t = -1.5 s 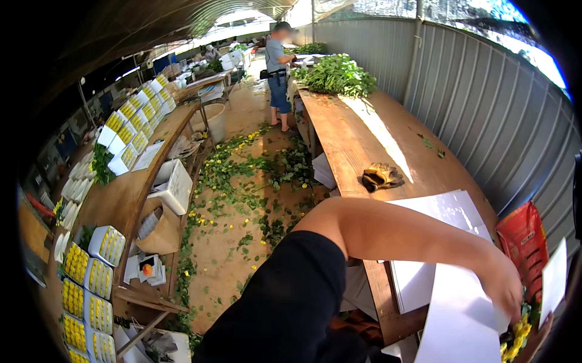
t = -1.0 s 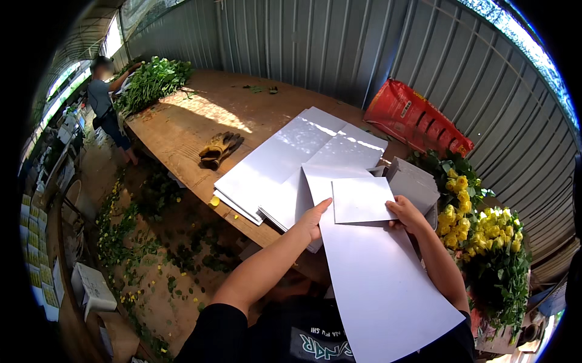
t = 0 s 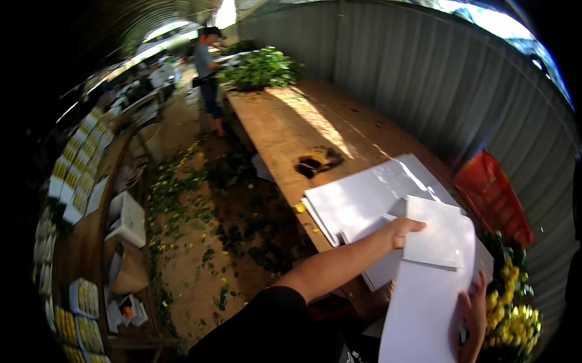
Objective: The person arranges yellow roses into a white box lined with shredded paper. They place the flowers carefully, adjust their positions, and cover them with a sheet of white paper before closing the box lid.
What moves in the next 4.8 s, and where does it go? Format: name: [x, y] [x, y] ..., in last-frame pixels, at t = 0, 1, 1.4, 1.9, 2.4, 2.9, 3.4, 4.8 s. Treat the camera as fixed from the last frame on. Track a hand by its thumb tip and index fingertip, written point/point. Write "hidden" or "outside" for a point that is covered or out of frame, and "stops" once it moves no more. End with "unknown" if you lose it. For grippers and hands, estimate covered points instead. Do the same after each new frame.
long white wrapping sheet: [427, 295] [423, 325] [394, 341] [392, 328] [392, 319] [402, 311] [407, 319] [414, 327]
small white card: [434, 232] [410, 325] [396, 322] [395, 323] [390, 322] [399, 330] [409, 328] [420, 317]
large pile of yellow roses: [517, 331] [517, 331] [517, 331] [517, 331] [517, 331] [517, 331] [517, 331] outside
left hand: [426, 225]/[433, 221] [386, 314]/[390, 308] [382, 323]/[383, 305] [373, 318]/[374, 305] [369, 312]/[373, 301] [394, 308]/[421, 299] [435, 299]/[435, 294] [434, 298]/[436, 293]
right hand: [463, 297]/[478, 274] [393, 353]/[387, 335] outside/[375, 350] [373, 358]/[374, 357] [368, 351]/[371, 351] [389, 312]/[381, 312] [403, 316]/[395, 313] outside

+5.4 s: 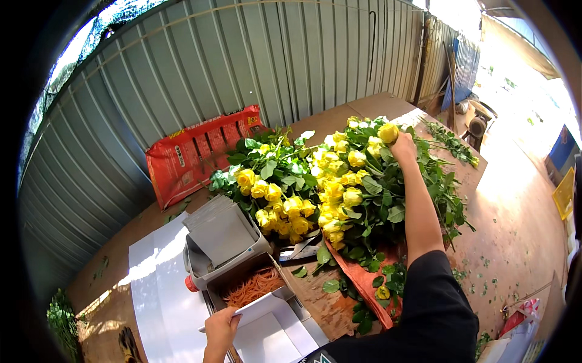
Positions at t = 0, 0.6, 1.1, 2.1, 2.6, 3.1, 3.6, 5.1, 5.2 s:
long white wrapping sheet: [268, 331] [267, 335] [267, 340] [251, 316] stops
bunch of four yellow roses: [387, 138] [438, 170] [446, 250] [420, 293] [406, 290] [268, 338] [264, 345] stops
left hand: [241, 317]/[238, 313] [241, 314]/[239, 312] [242, 314]/[238, 305] [356, 311]/[370, 306] [304, 285]/[376, 286] [227, 321]/[261, 316] [223, 329]/[248, 317] outside/[273, 360] outside/[274, 361]
right hand: [391, 150]/[396, 144] [430, 188]/[440, 168] [448, 240]/[441, 224] [409, 297]/[415, 277] [436, 257]/[434, 243] [290, 343]/[277, 331] [293, 352]/[276, 338] [281, 342]/[282, 340] [278, 352]/[278, 348]

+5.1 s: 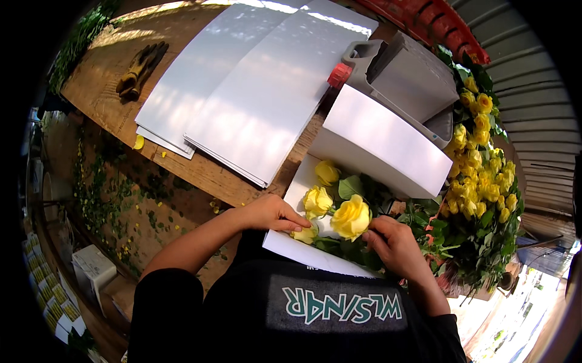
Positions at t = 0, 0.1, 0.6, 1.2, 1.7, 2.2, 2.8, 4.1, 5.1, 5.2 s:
bunch of four yellow roses: [329, 207] [321, 208] [318, 205] [317, 204] [321, 202] [322, 201] [319, 203] [313, 206] [307, 208] [307, 208]
single yellow rose: hidden hidden hidden hidden hidden hidden hidden hidden [531, 229] [539, 243]
left hand: [297, 230]/[306, 225] [294, 231]/[302, 226] [287, 202]/[294, 199] [302, 213]/[310, 206] [315, 218]/[322, 212] [309, 237]/[320, 217] [307, 237]/[323, 218] [306, 232]/[325, 206] [304, 229]/[312, 205] [302, 228]/[311, 205]
right hand: [362, 235]/[363, 232] [339, 235]/[341, 230] [326, 235]/[331, 225] [318, 245]/[328, 226] [321, 244]/[326, 239] [323, 238]/[329, 233] [336, 213]/[336, 205] [338, 196]/[340, 194] [519, 237]/[522, 237] [527, 247]/[528, 244]

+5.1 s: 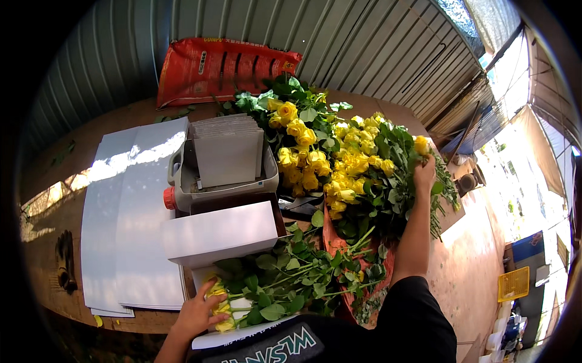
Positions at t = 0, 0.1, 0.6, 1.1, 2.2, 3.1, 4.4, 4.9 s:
single yellow rose: [421, 145] [435, 148] [332, 229] stops
single yellow rose: [387, 167] [387, 167] [390, 167] [428, 174] [383, 152] stops
single yellow rose: hidden hidden hidden hidden [344, 200] [536, 140] [222, 274] [216, 285]
left hand: [229, 319]/[223, 299] [228, 319]/[223, 300] [228, 317]/[223, 298] [229, 316]/[225, 297] [229, 314]/[225, 295] [233, 319]/[225, 296] [236, 308]/[231, 294] [208, 281]/[212, 277]
right hand: [421, 160]/[425, 156] [432, 160]/[432, 157] [396, 176]/[398, 169] [433, 180]/[433, 170] [358, 205]/[357, 197] [522, 154]/[516, 149] [236, 265]/[235, 261] [234, 291]/[224, 282]

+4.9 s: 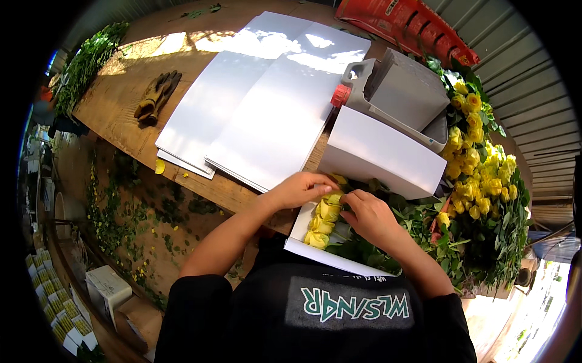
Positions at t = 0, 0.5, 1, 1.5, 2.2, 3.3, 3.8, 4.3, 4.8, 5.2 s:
single yellow rose: [443, 220] [443, 220] [443, 220] [443, 220] [443, 220] [487, 224] [482, 265] [322, 246] [313, 247] [303, 243]
long white wrapping sheet: [277, 109] [280, 113] [265, 91] [403, 130] [397, 143] [364, 156] [363, 157] [386, 160] [378, 158] [358, 148]
left hand: [329, 190]/[332, 190] [273, 195]/[281, 185] [324, 257]/[338, 245] [338, 27]/outside [354, 239]/[371, 202] [343, 238]/[356, 202] [344, 236]/[356, 201] [344, 227]/[363, 210] [326, 250]/[322, 237] [319, 251]/[315, 238]
right hand: [346, 215]/[345, 201] [343, 216]/[343, 207] [317, 129]/[311, 142] [402, 234]/[399, 231] [378, 255]/[391, 268] [485, 237]/[487, 234] [482, 276]/[483, 267] [342, 251]/[341, 247] [335, 251]/[336, 250] [438, 188]/[438, 182]

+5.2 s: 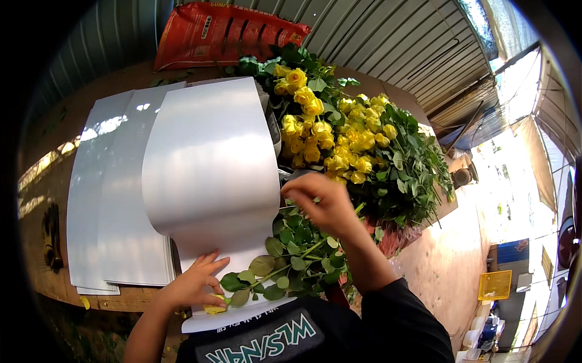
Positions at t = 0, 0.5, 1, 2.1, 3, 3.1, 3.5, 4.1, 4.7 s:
long white wrapping sheet: [216, 191] [218, 182] [217, 186] [219, 187] [221, 187] [220, 187] [220, 191] [232, 177] [232, 177]
bunch of three yellow roses: hidden [392, 149] [435, 189] [411, 132] [421, 156] [430, 195] [424, 225] [234, 272] [251, 261]
left hand: [225, 309]/[218, 299] [224, 307]/[219, 297] [223, 307]/[219, 295] [224, 306]/[220, 296] [226, 307]/[221, 297] [226, 307]/[221, 296] [224, 304]/[221, 293] [230, 297]/[215, 258] [230, 303]/[224, 279]
right hand: [290, 196]/[287, 189] [396, 157]/[396, 149] [431, 188]/[432, 179] [417, 144]/[417, 139] [416, 171]/[415, 160] [421, 198]/[421, 186] [419, 227]/[420, 222] [255, 275]/[248, 263] [270, 263]/[261, 252]

